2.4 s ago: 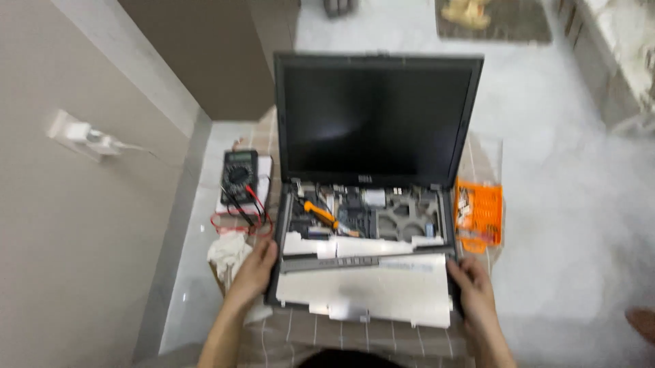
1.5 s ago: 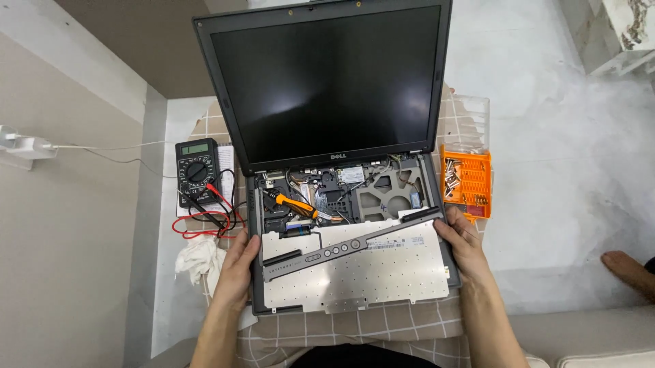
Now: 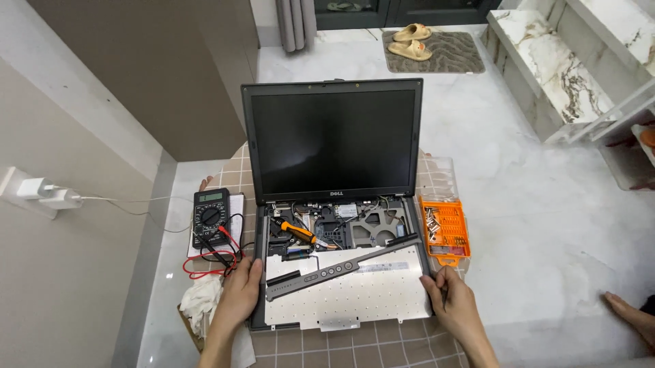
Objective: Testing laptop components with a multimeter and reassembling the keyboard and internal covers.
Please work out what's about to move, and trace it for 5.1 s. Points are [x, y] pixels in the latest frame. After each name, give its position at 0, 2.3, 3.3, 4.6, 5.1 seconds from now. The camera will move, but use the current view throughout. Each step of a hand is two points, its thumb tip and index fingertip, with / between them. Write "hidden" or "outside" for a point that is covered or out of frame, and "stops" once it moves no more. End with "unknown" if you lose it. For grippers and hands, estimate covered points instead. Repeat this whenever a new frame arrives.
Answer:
orange and black screwdriver: [301, 233] [301, 233] [301, 233] [317, 189] [303, 189]
metal tweezers: [444, 293] [438, 309] [442, 293] [391, 203] [380, 223]
right hand: [424, 279]/[441, 291] [416, 296]/[437, 302] [421, 278]/[445, 281] [375, 196]/[381, 192] [365, 209]/[369, 210]

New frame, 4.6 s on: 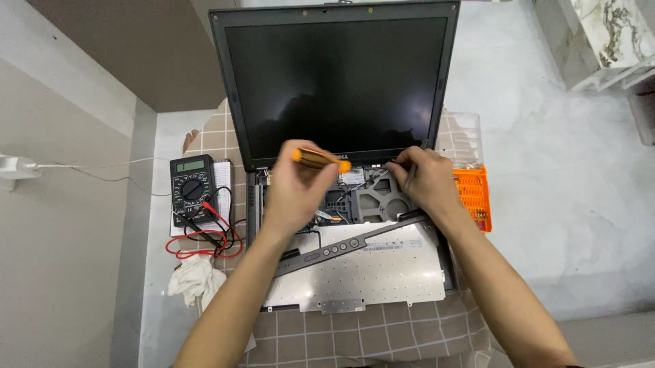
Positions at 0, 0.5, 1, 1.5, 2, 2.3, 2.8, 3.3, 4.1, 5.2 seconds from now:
orange and black screwdriver: [321, 160] [305, 160] [344, 188] [344, 186] [358, 186] [349, 192] [338, 197] [343, 209] [349, 227] hidden
metal tweezers: [411, 174] [398, 200] [372, 190] hidden hidden hidden [387, 221] [377, 224] [384, 221] [374, 227]
left hand: [337, 172]/[320, 154] [321, 170]/[323, 156] [343, 196]/[340, 192] [345, 197]/[348, 191] [353, 192]/[350, 192] [347, 197]/[346, 196] [339, 207]/[343, 202] [347, 227]/[345, 226] [355, 234]/[365, 239] [311, 201]/[326, 182]
right hand: [392, 165]/[400, 161] [380, 183]/[385, 185] [362, 192]/[363, 193] [351, 220]/[361, 213] [367, 215]/[376, 209] [387, 202]/[396, 209] [380, 211]/[383, 216] [374, 211]/[373, 223] [374, 241]/[381, 226] [364, 269]/[370, 228]

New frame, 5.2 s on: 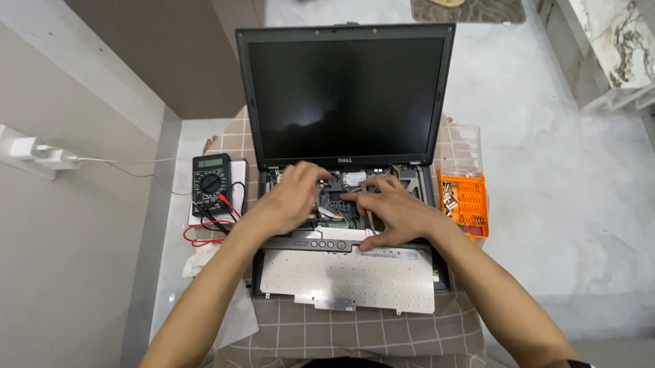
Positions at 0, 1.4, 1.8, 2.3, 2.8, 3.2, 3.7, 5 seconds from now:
orange and black screwdriver: hidden [275, 189] [301, 210] [296, 205] [296, 205] [290, 202] [237, 279] [240, 276]
long gray hinge cover strip with buttons: [345, 245] [345, 245] [345, 245] [345, 245] [345, 245] [343, 244] [342, 237] [345, 174]
metal tweezers: [369, 217] hidden hidden hidden [466, 213] [426, 258] [451, 248] [442, 169]
left hand: [313, 192]/[328, 176] [280, 189]/[283, 177] [296, 193]/[296, 179] [273, 168]/[270, 134] [271, 192]/[267, 171] [281, 214]/[288, 200] [242, 285]/[238, 270] [273, 172]/[274, 167]
right hand: [358, 254]/[366, 218] [390, 162]/[391, 161] [414, 161]/[442, 149] [417, 165]/[442, 148] [427, 201]/[452, 208] [407, 247]/[423, 255] [417, 238]/[446, 238] [413, 169]/[436, 167]

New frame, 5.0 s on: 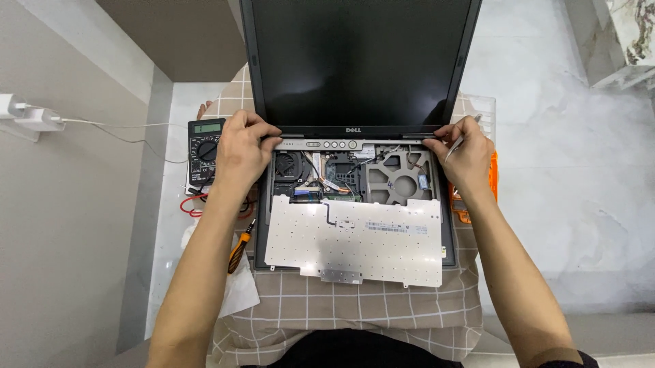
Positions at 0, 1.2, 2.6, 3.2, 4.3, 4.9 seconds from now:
long gray hinge cover strip with buttons: [353, 144] [171, 135] [213, 136] stops
black laptop keyboard with silver back: [356, 239] [358, 233] [356, 175] stops
metal tweezers: [458, 141] [419, 264] [470, 169] [460, 172] [427, 150] [438, 148]
left hand: [277, 139]/[278, 133] [150, 214]/[144, 202] [280, 169]/[274, 135] [285, 173]/[278, 139] [301, 178]/[293, 136] [313, 166]/[297, 143]
right hand: [427, 140]/[453, 139] [413, 272]/[416, 267] [438, 154]/[466, 155] [440, 159]/[461, 162] [411, 137]/[430, 139] [410, 135]/[432, 148]

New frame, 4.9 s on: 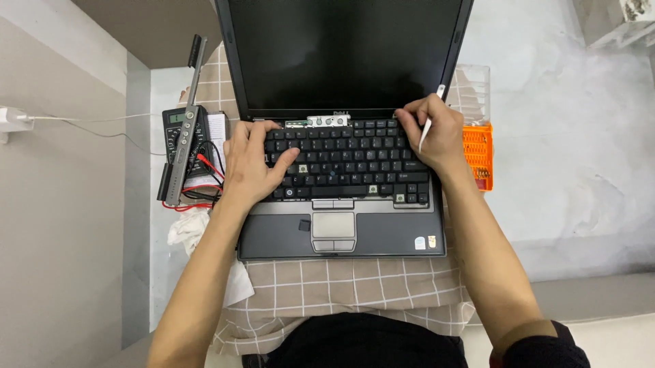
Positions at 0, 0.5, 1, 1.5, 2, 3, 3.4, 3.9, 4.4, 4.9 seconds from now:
metal tweezers: [428, 125] [436, 131] [445, 147] [465, 188] [418, 244] [420, 241] [428, 244] [436, 230] [417, 160] [406, 159]
left hand: [296, 152]/[278, 129] [298, 150]/[278, 128] [301, 150]/[280, 127] [394, 188]/[400, 119] [398, 185]/[414, 118] [404, 196]/[415, 122] [405, 196]/[416, 120] [416, 193]/[408, 129] [374, 163]/[375, 130] [296, 165]/[282, 128]
right hand: [398, 112]/[422, 125] [404, 116]/[430, 133] [413, 124]/[440, 141] [432, 166]/[460, 177] [411, 270]/[425, 233] [413, 273]/[425, 228] [408, 272]/[430, 233] [407, 270]/[430, 231] [382, 190]/[413, 156] [373, 181]/[402, 151]

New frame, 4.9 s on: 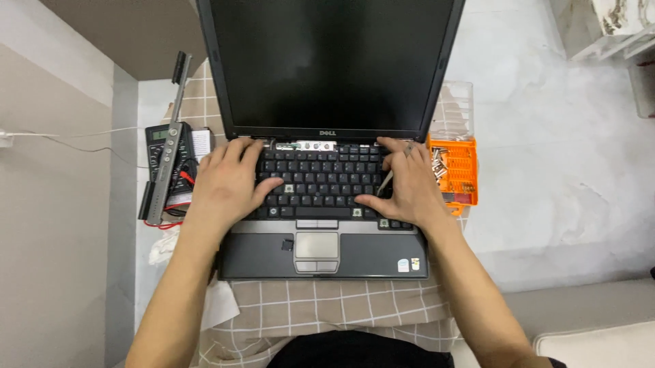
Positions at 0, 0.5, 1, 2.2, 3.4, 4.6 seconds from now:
black laptop keyboard with silver back: [323, 183] [318, 185] [323, 186] [329, 179] [341, 208] [339, 206]
metal tweezers: [389, 177] [372, 179] [401, 172] hidden hidden [408, 127]
left hand: [279, 182]/[265, 145] [273, 177]/[255, 150] [322, 180]/[307, 144] [313, 139]/[299, 138] [319, 174]/[317, 168] [325, 166]/[322, 158]
right hand: [357, 198]/[385, 169] [346, 201]/[370, 172] [370, 188]/[398, 166] [394, 160]/[390, 152] [386, 158]/[385, 143] [377, 151]/[388, 153]

